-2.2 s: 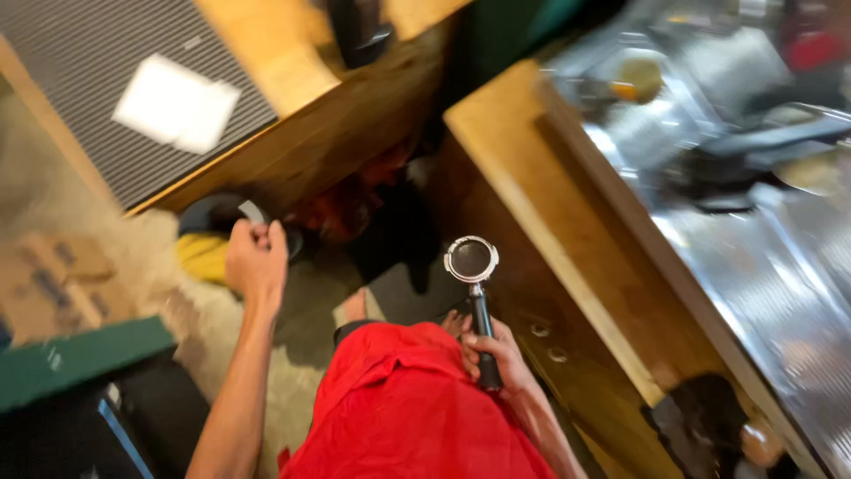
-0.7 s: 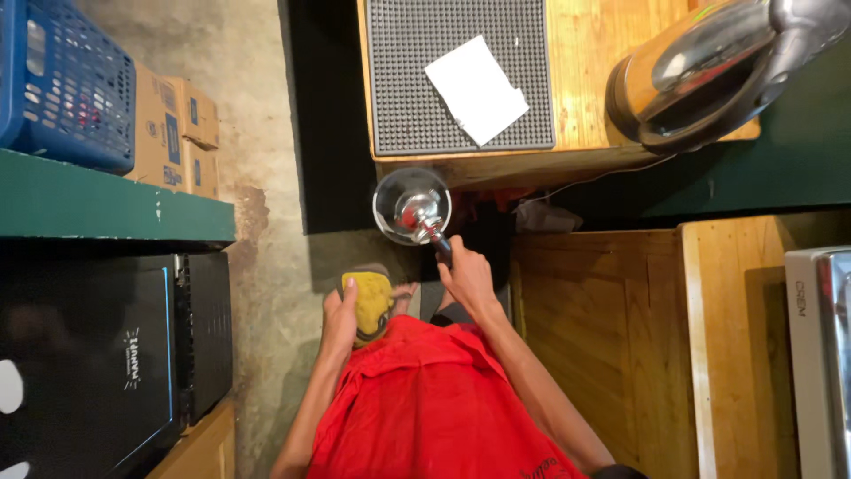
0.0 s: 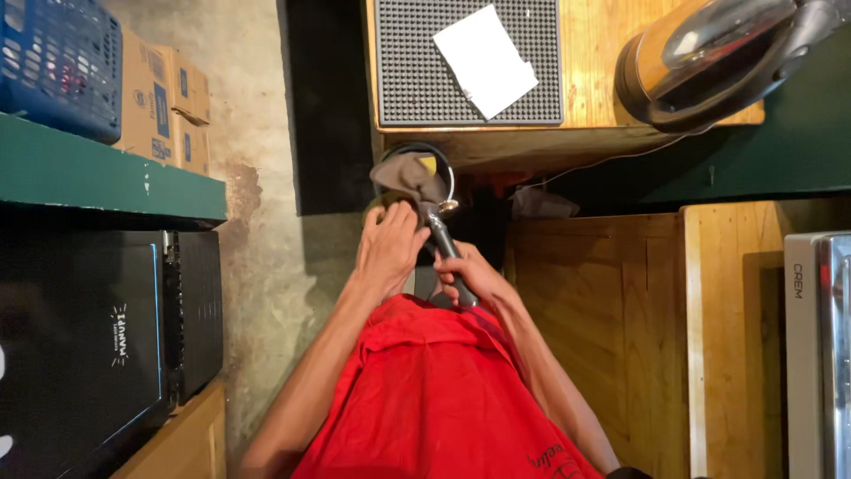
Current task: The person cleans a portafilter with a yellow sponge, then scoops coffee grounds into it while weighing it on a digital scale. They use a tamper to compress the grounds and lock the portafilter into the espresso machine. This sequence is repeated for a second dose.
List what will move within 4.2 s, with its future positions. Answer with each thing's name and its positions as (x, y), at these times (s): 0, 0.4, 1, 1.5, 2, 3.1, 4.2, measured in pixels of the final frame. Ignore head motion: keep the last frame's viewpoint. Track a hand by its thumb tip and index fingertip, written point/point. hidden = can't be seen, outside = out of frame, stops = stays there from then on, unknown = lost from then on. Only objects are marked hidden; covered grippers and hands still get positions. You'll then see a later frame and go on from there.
steel portafilter with black handle: (435, 224) (435, 232) (440, 214) (441, 202) (491, 301) outside outside
yellow and grey sponge cloth: (406, 178) (403, 185) (401, 232) (389, 235) (398, 207) hidden hidden
left hand: (430, 227)/(415, 228) (426, 223)/(417, 220) (379, 229)/(380, 218) (375, 224)/(380, 204) (405, 236)/(408, 213) outside outside
right hand: (433, 265)/(437, 263) (429, 243)/(429, 258) (438, 243)/(454, 240) (447, 233)/(461, 229) (474, 337)/(477, 333) outside outside

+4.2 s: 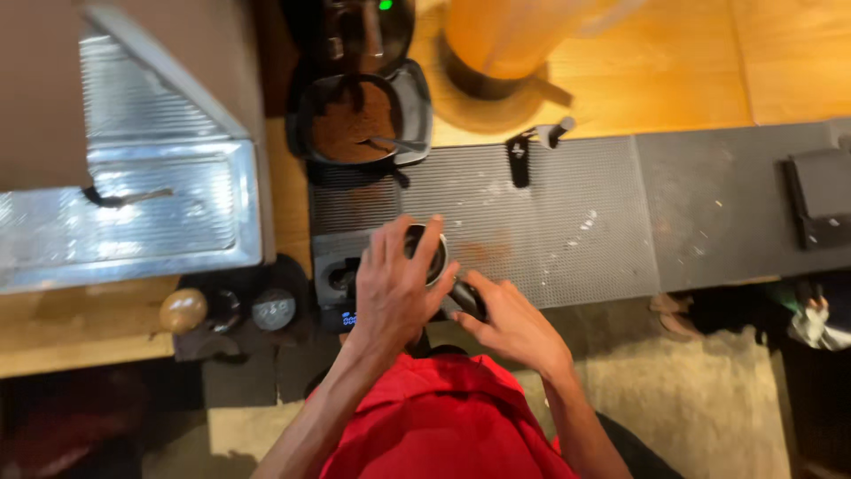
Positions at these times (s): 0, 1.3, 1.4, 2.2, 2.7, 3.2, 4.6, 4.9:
steel portafilter with black handle: (449, 283) (373, 276) stops
metal dosing ring: (420, 253) (329, 278) stops
metal spoon: (391, 144) (391, 144) (391, 144) (391, 144) (391, 144) (391, 144) (392, 116) (410, 135)
left hand: (454, 262)/(437, 220) (312, 310)/(282, 253) (300, 314)/(278, 281) (290, 397)/(282, 408) (320, 365)/(310, 346) (310, 340)/(282, 323) (305, 296)/(294, 281) (310, 292)/(297, 277)
right hand: (456, 320)/(463, 303) (408, 307)/(413, 309) (405, 329)/(407, 322) (436, 294)/(444, 299) (436, 294)/(443, 300) (438, 312)/(445, 329) (417, 115)/(406, 114) (427, 123)/(419, 125)

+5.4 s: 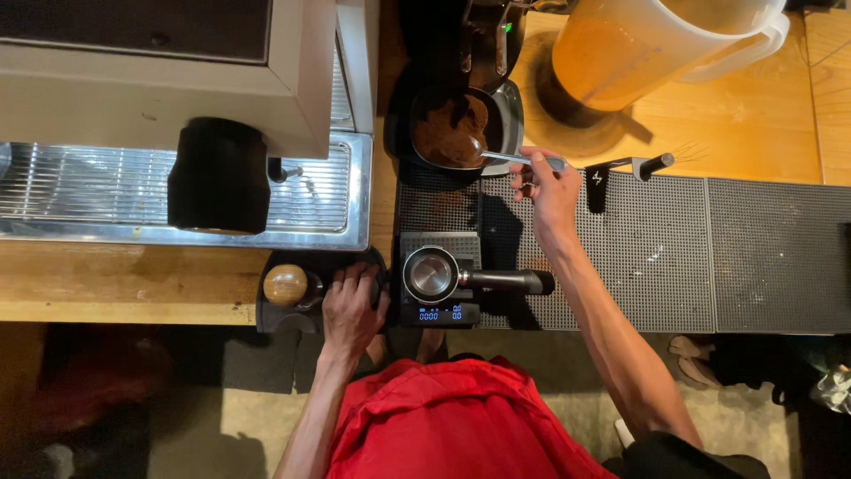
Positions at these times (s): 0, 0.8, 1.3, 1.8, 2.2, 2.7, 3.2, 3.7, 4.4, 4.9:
metal spoon: (507, 157) (463, 291) (522, 111) (497, 139) (535, 172) (490, 264) (469, 300) (537, 125) (523, 152) (507, 270)
right hand: (536, 154)/(522, 151) (495, 333)/(480, 326) (545, 122)/(535, 113) (522, 131)/(510, 129) (562, 168)/(547, 167) (536, 269)/(518, 265) (501, 339)/(480, 333) (571, 134)/(557, 128) (559, 150)/(548, 146) (558, 271)/(540, 267)

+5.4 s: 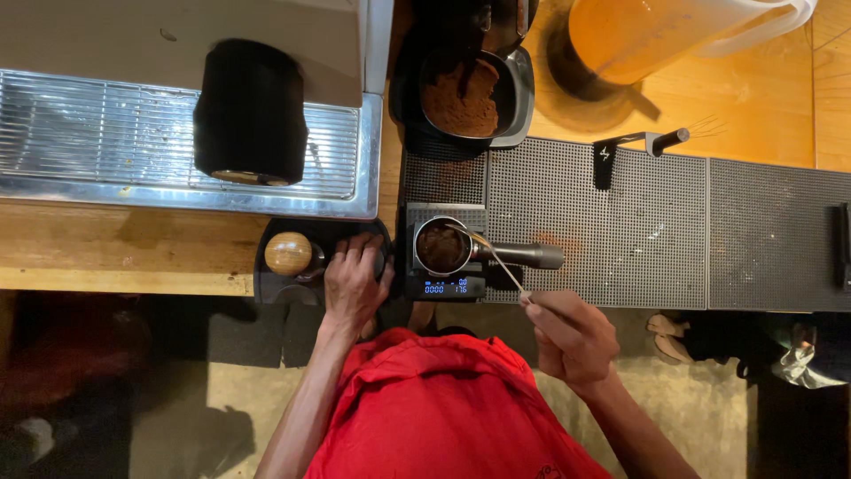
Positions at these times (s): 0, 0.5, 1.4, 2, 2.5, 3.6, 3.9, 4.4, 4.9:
metal spoon: (500, 263) (556, 176) (530, 117) (501, 255) (536, 221) (547, 179) (522, 243) (514, 262) (555, 223)
right hand: (535, 323)/(520, 308) (613, 192)/(590, 182) (571, 119)/(558, 115) (537, 297)/(525, 286) (596, 237)/(574, 228) (601, 189)/(584, 181) (588, 266)/(571, 255) (553, 289)/(541, 281) (607, 242)/(594, 234)

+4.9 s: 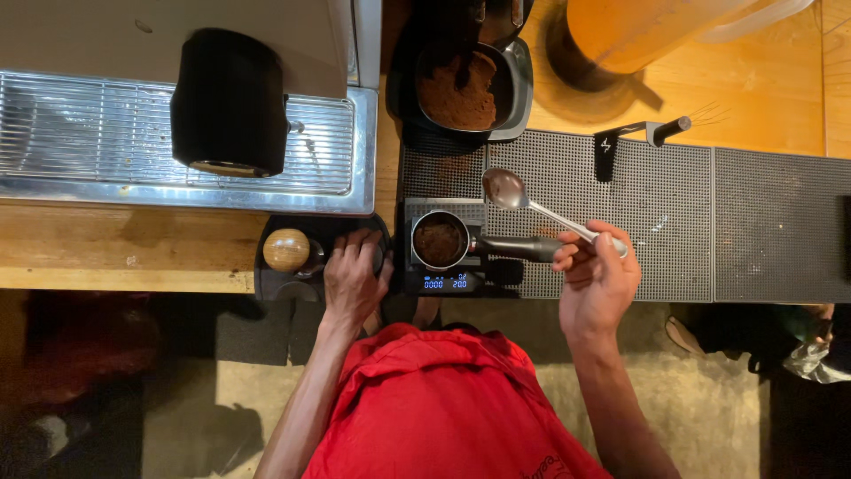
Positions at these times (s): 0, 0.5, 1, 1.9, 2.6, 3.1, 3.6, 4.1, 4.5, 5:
steel portafilter with black handle: (476, 243) (476, 243) (475, 244) (367, 336) (360, 334) (358, 328) (358, 329) (355, 328) (357, 326) (340, 348)
metal dosing ring: (440, 239) (440, 239) (440, 239) (369, 301) (357, 317) (543, 247) stops
metal spoon: (553, 216) (525, 116) (507, 121) stops
round black coffee distributor: (367, 251) (367, 251) (367, 251) (367, 251) (367, 251) (367, 251) (372, 237) (359, 305) (361, 301) (361, 259)
left hand: (389, 251)/(378, 235) (389, 250)/(378, 233) (383, 254)/(369, 226) (380, 372)/(386, 370) (373, 367)/(365, 377) (362, 345)/(356, 372) (362, 345)/(359, 371) (361, 343)/(360, 369) (363, 341)/(360, 369) (349, 371)/(342, 395)
right hand: (606, 234)/(593, 226) (564, 120)/(554, 115) (498, 264)/(504, 250) (343, 351)/(397, 304) (342, 343)/(352, 291) (520, 246)/(554, 237) (391, 263)/(358, 242) (377, 326)/(343, 298) (377, 334)/(353, 297) (339, 270)/(378, 244)

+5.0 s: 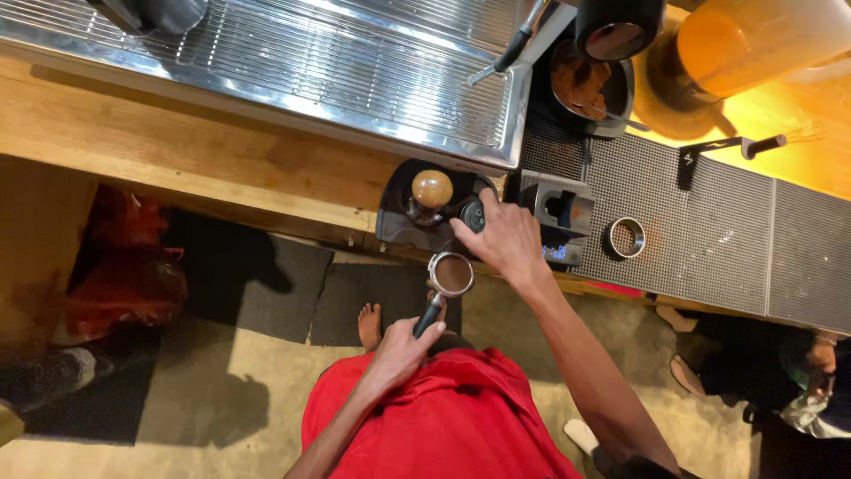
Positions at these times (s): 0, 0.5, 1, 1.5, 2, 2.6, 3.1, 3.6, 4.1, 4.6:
steel portafilter with black handle: (439, 298) (402, 278) (408, 278) (409, 280) (400, 282) (340, 258) (311, 130) outside outside (289, 7)
tamper with round wooden handle: (431, 190) (420, 192) (407, 242) (394, 221) (421, 187) (428, 183) (428, 183) (428, 183) (428, 183) hidden
left hand: (439, 323)/(427, 346) (408, 299)/(400, 327) (412, 296)/(399, 324) (413, 297)/(409, 307) (404, 309)/(391, 330) (357, 295)/(344, 308) (290, 209)/(292, 209) (203, 215)/(206, 204) (185, 138)/(188, 129) outside/(148, 9)
right hand: (452, 224)/(484, 209) (412, 208)/(420, 180) (434, 260)/(420, 251) (383, 245)/(398, 252) (413, 208)/(415, 201) (310, 214)/(302, 178) (259, 144)/(262, 149) outside outside (347, 34)/(342, 48)

